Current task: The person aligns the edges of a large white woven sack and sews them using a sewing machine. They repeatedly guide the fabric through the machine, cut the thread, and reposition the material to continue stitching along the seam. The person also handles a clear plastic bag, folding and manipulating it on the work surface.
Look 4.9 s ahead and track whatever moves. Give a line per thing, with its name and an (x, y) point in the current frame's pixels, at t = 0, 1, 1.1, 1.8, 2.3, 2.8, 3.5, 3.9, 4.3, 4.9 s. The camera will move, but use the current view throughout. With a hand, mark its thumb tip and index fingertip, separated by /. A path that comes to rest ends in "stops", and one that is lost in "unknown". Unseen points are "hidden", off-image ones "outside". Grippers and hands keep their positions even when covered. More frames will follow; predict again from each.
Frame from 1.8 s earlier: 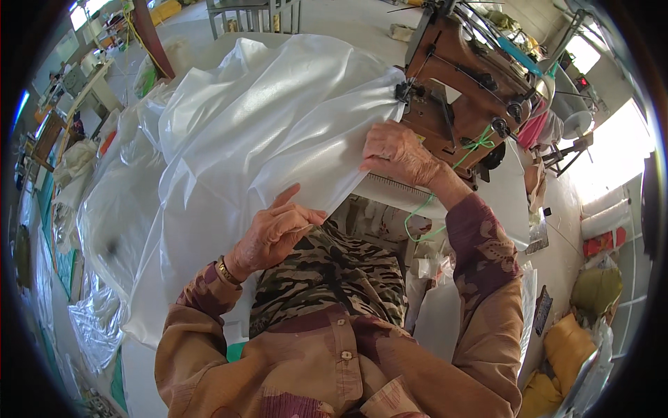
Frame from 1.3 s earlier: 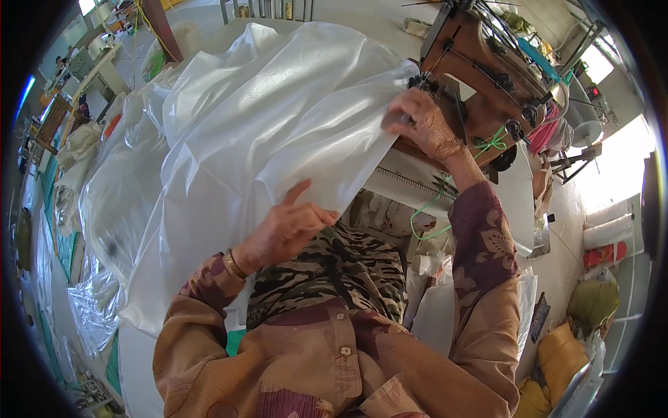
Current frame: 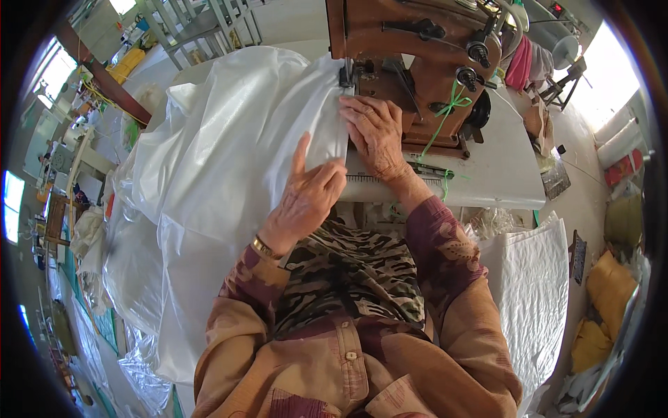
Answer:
white woven sack: (238, 172) (235, 181) (234, 177) (239, 166) (224, 175) (212, 184) (195, 197) (208, 185) (208, 189) (200, 191)
black thread snips on green string: (430, 169) (430, 169) (430, 169) (430, 169) (430, 169) (430, 169) (430, 169) (416, 166) (428, 166) (336, 88)
left hand: (343, 178)/(340, 176) (328, 173)/(330, 157) (318, 174)/(320, 153) (335, 161)/(342, 147) (328, 140)/(333, 130) (316, 110)/(320, 105) (293, 101)/(288, 100) (281, 111)/(275, 107) stops
right hand: (347, 126)/(343, 111) (352, 120)/(345, 107) (347, 121)/(341, 106) (346, 124)/(341, 109) (346, 123)/(339, 102) (349, 123)/(341, 101) (350, 121)/(343, 102) (412, 161)/(414, 145) (439, 187)/(434, 173) (339, 103)/(341, 84)

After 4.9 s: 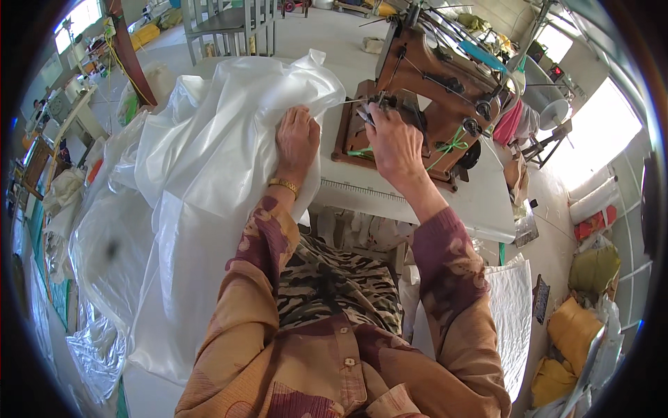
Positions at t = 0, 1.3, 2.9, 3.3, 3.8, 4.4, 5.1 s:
white woven sack: (217, 172) (207, 216) (497, 292) (497, 359) hidden hidden hidden
white woven sack: hidden hidden hidden hidden (138, 253) (139, 242) (146, 237)
black thread snips on green string: (365, 114) (437, 198) stops
left hand: (311, 121)/(309, 114) (330, 191)/(318, 161) (354, 366)/(381, 338) (279, 225)/(293, 206) (219, 281)/(215, 271) (189, 230)/(184, 226) (150, 212)/(150, 214)
right hand: (369, 126)/(374, 111) (323, 164)/(323, 141) (508, 316)/(525, 294) unknown

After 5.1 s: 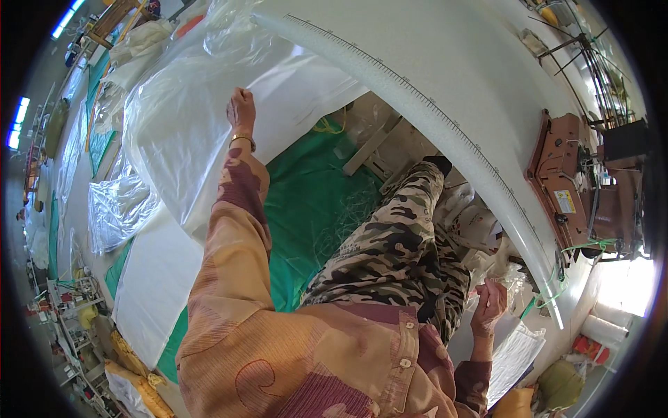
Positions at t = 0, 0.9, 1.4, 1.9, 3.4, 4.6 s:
white woven sack: (235, 120) (369, 276) (405, 250) (422, 262) (428, 254) (382, 113)
left hand: (250, 91)/(248, 93) (328, 305)/(327, 304) (418, 302)/(417, 286) (425, 279)/(417, 274) (423, 271)/(417, 271) unknown
right hand: (484, 287)/(485, 279) (447, 216)/(440, 201) (430, 255)/(436, 253) (448, 266)/(438, 265) (429, 263)/(431, 256) (517, 334)/(528, 318)

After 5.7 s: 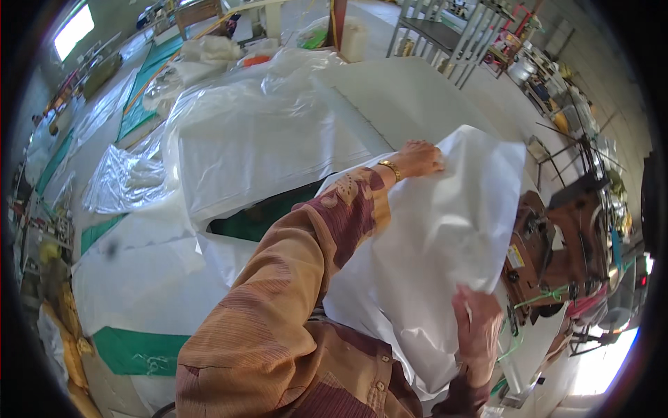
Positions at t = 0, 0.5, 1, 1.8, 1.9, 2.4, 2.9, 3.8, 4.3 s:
white woven sack: (433, 246) (382, 224) (385, 221) (386, 221) (384, 220) (378, 227) (371, 241) stops
clear plastic bag: (261, 99) (261, 99) (261, 99) (271, 95) (270, 97) (271, 115) (216, 130) (345, 222) (232, 114)
left hand: (440, 170)/(433, 162) (274, 117)/(270, 117) (285, 131)/(288, 129) (290, 130)/(294, 123) (290, 129)/(293, 120) (279, 183)/(285, 165) (307, 194)/(313, 161) (315, 68)/(336, 46) unknown
right hand: (456, 301)/(461, 286) (406, 147)/(405, 139) (404, 154)/(405, 143) (399, 150)/(401, 143) (399, 153)/(402, 142) (405, 148)/(404, 143) (376, 144)/(382, 121) (449, 232)/(453, 245) outside

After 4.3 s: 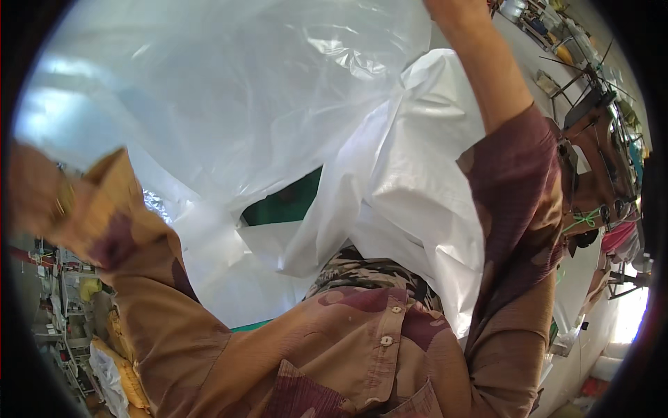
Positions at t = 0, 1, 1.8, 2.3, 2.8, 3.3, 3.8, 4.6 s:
clear plastic bag: (240, 89) (300, 167) (300, 130) (243, 139) (248, 108) (291, 159) (373, 169) (394, 198)
left hand: (48, 97)/(67, 61) (289, 170)/(297, 160) (184, 26)/(187, 29) outside (449, 24)/(434, 24) (372, 48)/(369, 45) (388, 233)/(385, 224) (451, 243)/(447, 231)
right hand: outside (375, 120)/(362, 116) (366, 67)/(356, 59) (311, 122)/(301, 102) (400, 52)/(405, 29) (461, 39)/(454, 34) (480, 212)/(483, 206) (426, 270)/(428, 257)

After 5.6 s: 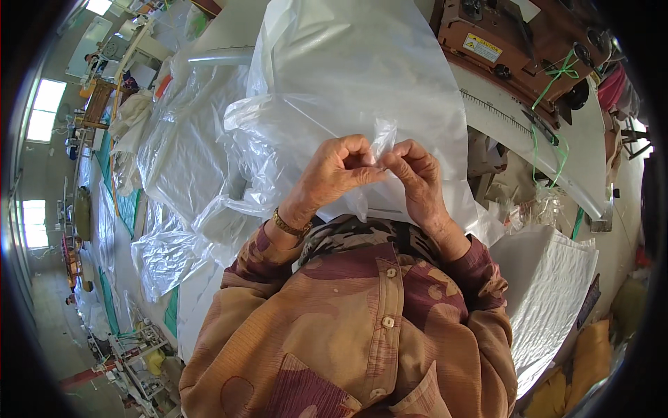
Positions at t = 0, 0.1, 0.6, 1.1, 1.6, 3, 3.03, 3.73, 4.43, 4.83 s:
white woven sack: (360, 99) (360, 99) (360, 99) (360, 99) (388, 70) (378, 92) (381, 94) (405, 108) (386, 107) (385, 103)
clear plastic bag: (287, 162) (288, 152) (278, 148) (152, 135) (329, 108) (372, 76) (376, 80) (417, 180) (398, 183) (395, 174)
left hand: (380, 172)/(365, 165) (361, 160)/(345, 155) (126, 36)/(129, 29) unknown
right hand: (390, 160)/(389, 161) (408, 155)/(407, 158) (479, 205)/(485, 197) (223, 174)/(216, 148) (413, 103)/(414, 87) (436, 124)/(438, 111) (450, 118)/(453, 105) (574, 19)/(552, 33) (477, 80)/(461, 80) (479, 82)/(466, 75)

